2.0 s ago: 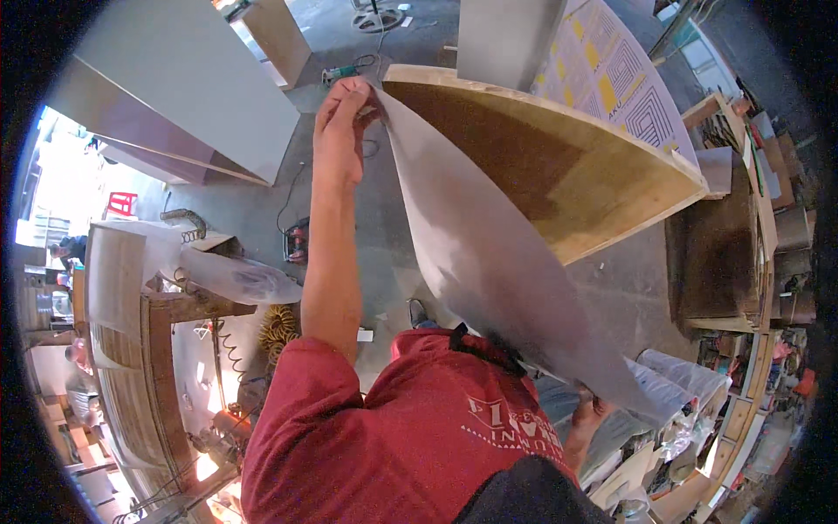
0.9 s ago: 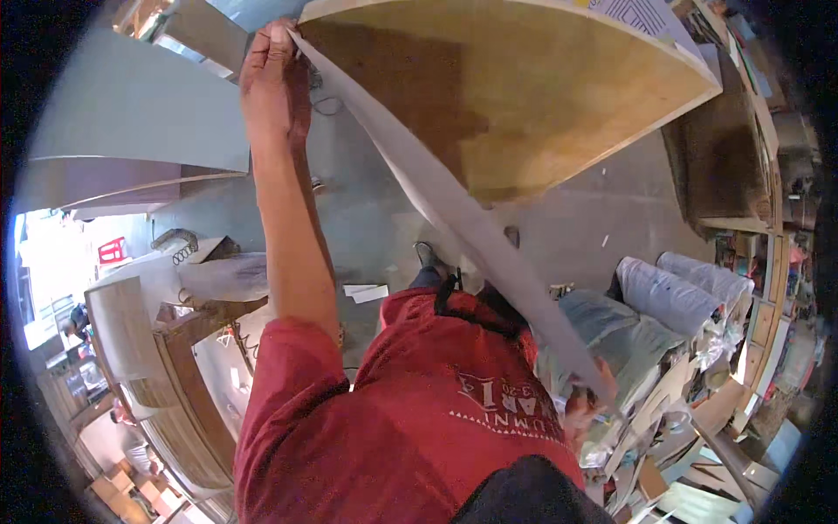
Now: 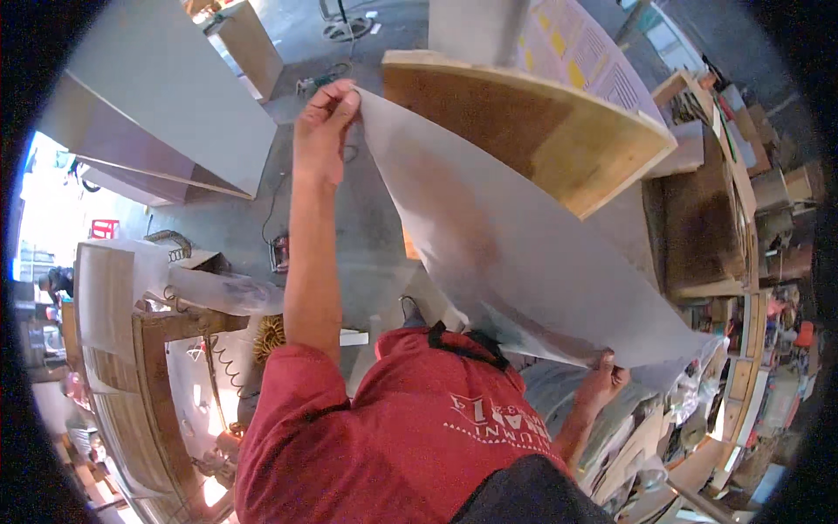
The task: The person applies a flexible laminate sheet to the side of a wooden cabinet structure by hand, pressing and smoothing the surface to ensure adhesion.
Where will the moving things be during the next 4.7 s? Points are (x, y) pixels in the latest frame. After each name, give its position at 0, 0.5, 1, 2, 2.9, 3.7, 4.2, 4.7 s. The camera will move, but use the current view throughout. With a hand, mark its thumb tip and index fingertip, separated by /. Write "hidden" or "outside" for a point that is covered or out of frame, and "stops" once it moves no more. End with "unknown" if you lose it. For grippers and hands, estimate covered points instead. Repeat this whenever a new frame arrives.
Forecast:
grey laminate sheet: (511, 249) (512, 214) (513, 196) (514, 186) (513, 182) (502, 178) (507, 177) (510, 181)
left hand: (350, 92)/(350, 84) (386, 84)/(382, 76) (373, 83)/(369, 74) (385, 78)/(378, 70) (384, 71)/(386, 65) stops
right hand: (609, 354)/(609, 349) (625, 304)/(629, 297) (631, 291)/(635, 281) (630, 273)/(634, 265) (633, 271)/(637, 261) (632, 269)/(635, 261) (632, 273)/(639, 263) (605, 289)/(612, 282)

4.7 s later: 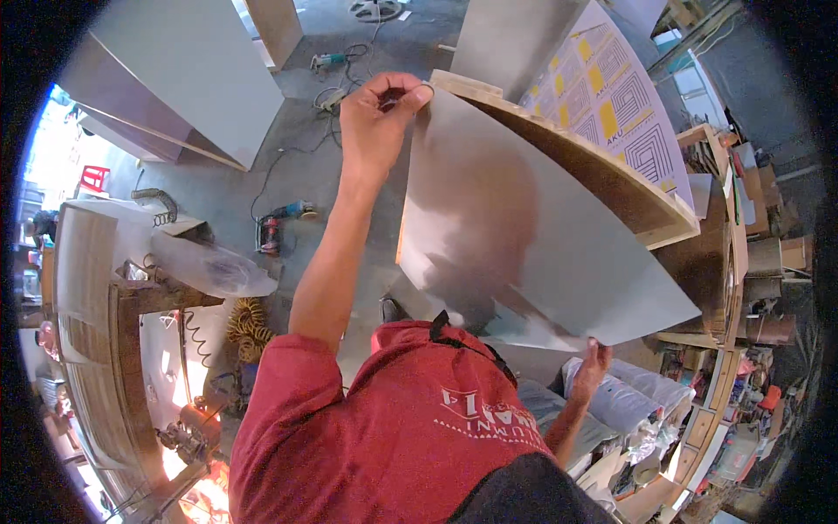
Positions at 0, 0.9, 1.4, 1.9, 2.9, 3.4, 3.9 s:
left hand: (426, 93)/(421, 89) (431, 91)/(426, 88) (427, 90)/(420, 88) (431, 96)/(428, 90) (413, 172)/(411, 165) (406, 185)/(407, 179) (409, 179)/(409, 173)
right hand: (590, 344)/(598, 336) (587, 359)/(594, 350) (595, 333)/(602, 323) (599, 332)/(603, 324) stops

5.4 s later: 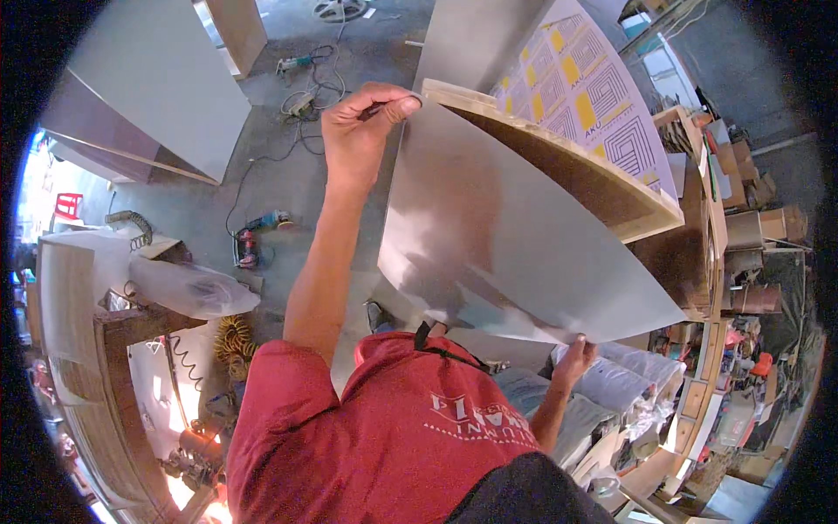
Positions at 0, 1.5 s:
grey laminate sheet: (504, 236) (540, 222)
right hand: (582, 336)/(585, 329) (590, 269)/(593, 263)

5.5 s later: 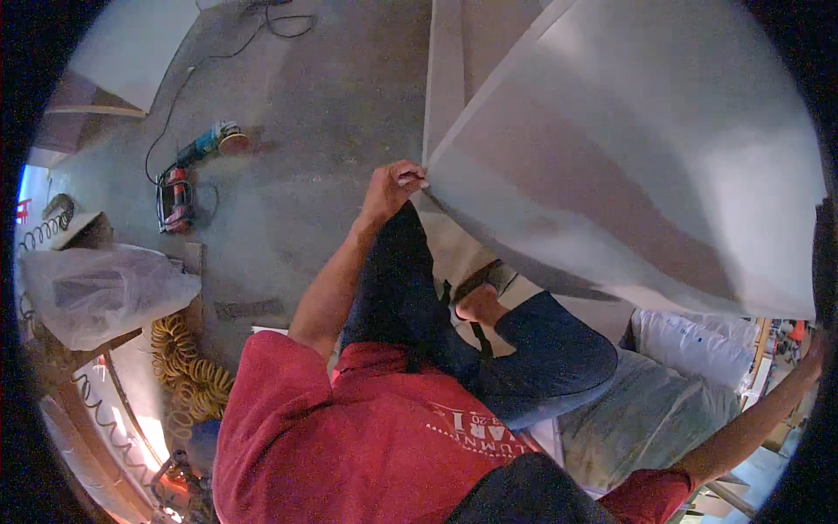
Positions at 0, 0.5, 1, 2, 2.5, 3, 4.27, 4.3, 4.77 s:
grey laminate sheet: (628, 164) (633, 154) (666, 114) hidden (766, 74) hidden hidden hidden hidden

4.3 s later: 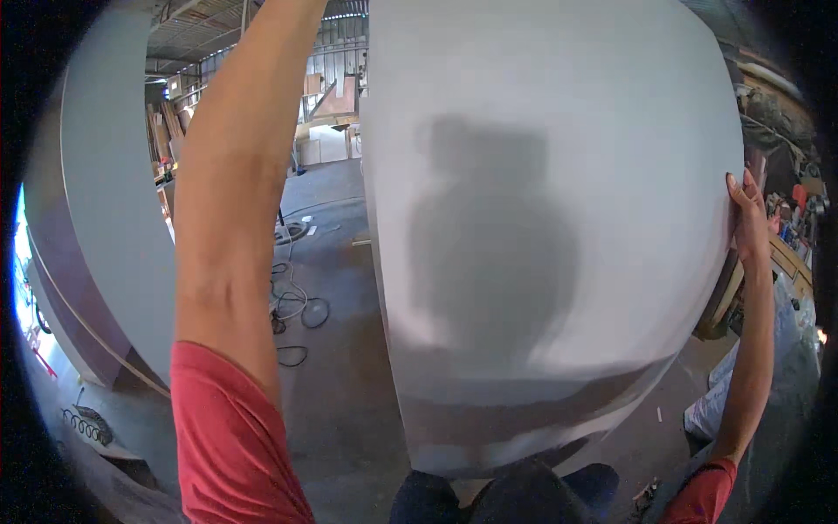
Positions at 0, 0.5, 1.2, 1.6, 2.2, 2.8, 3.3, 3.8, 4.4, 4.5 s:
grey laminate sheet: (543, 223) (554, 223) (552, 249) (554, 254) (533, 329) (534, 366) (542, 364) (536, 361) (536, 353) (532, 353)
left hand: outside outside (396, 136)/(377, 136) (405, 138)/(388, 145) (417, 382)/(405, 371) (422, 447)/(412, 442) (418, 474)/(415, 470) (417, 472)/(414, 470) (424, 475)/(416, 472) (426, 475)/(418, 472)
right hand: (733, 174)/(727, 162) (725, 173)/(719, 163) (732, 172)/(726, 163) (743, 219)/(734, 210) (727, 276)/(726, 269) (742, 274)/(742, 271) (745, 267)/(744, 263) (736, 251)/(730, 249) (714, 243)/(711, 241) (711, 241)/(709, 238)

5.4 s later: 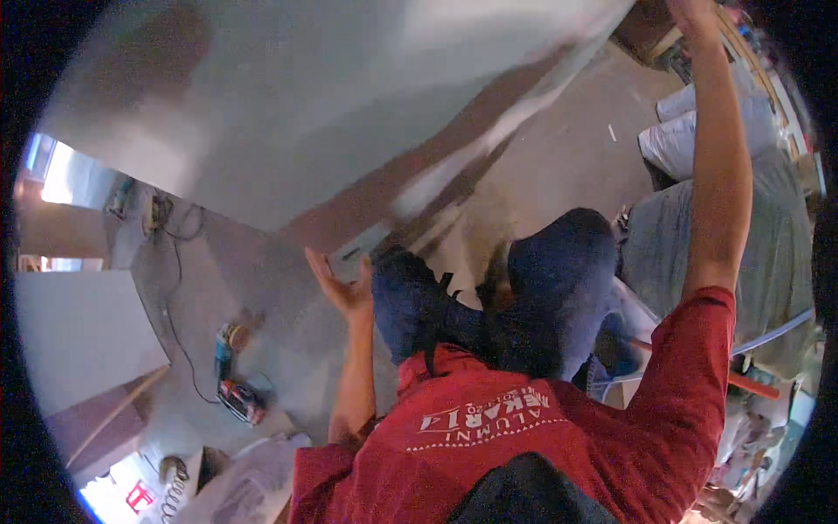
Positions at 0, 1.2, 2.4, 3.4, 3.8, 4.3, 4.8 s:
grey laminate sheet: (314, 105) outside hidden (326, 31) (295, 44) outside hidden
left hand: (375, 246)/(331, 239) outside outside (318, 219)/(269, 216) (319, 238)/(282, 231) (316, 243)/(295, 236) (325, 250)/(300, 251)

